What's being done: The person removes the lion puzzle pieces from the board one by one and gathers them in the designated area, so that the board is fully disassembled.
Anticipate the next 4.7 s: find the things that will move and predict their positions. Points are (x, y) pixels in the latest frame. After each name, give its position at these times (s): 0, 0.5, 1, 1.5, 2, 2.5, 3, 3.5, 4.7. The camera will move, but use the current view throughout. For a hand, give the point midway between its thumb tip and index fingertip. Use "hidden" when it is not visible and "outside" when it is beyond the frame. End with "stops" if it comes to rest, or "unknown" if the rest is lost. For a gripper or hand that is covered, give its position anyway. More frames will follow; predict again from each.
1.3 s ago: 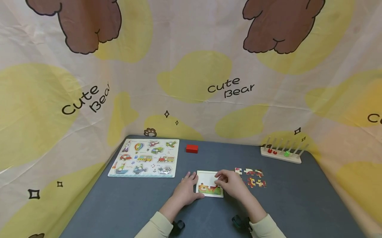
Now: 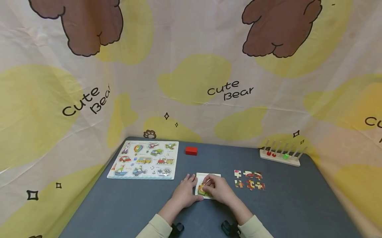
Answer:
orange and green jigsaw piece: (202, 190) (217, 187) (234, 194) (238, 197) stops
right hand: (201, 187) (215, 185) (232, 191) (237, 194) (230, 187) (217, 188) (207, 190) (204, 191) (204, 194)

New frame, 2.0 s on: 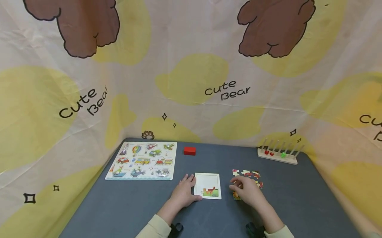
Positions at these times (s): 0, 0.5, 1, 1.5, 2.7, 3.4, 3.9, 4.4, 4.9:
yellow and green jigsaw piece: (207, 193) (207, 193) (207, 193) (206, 193) (206, 192) (206, 193) (206, 190) (213, 188) (222, 187)
right hand: (228, 186) (215, 188) (206, 190) (203, 191) (203, 193) (204, 193) (205, 189) (211, 185) (221, 184)

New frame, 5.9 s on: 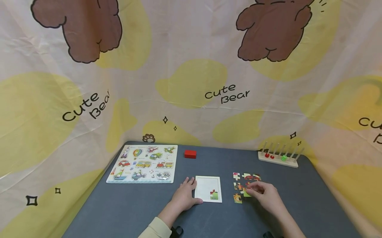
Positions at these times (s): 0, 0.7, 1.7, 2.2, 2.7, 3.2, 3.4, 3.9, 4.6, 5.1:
yellow and green jigsaw piece: (247, 193) (251, 198) stops
green and red jigsaw piece: (214, 195) (214, 195) (214, 195) (214, 195) (214, 195) (215, 194) (215, 194) (215, 190) (229, 187) (239, 186)
right hand: (245, 190) (249, 196) (235, 185) (221, 188) (211, 193) (210, 195) (210, 194) (211, 189) (225, 186) (234, 186)

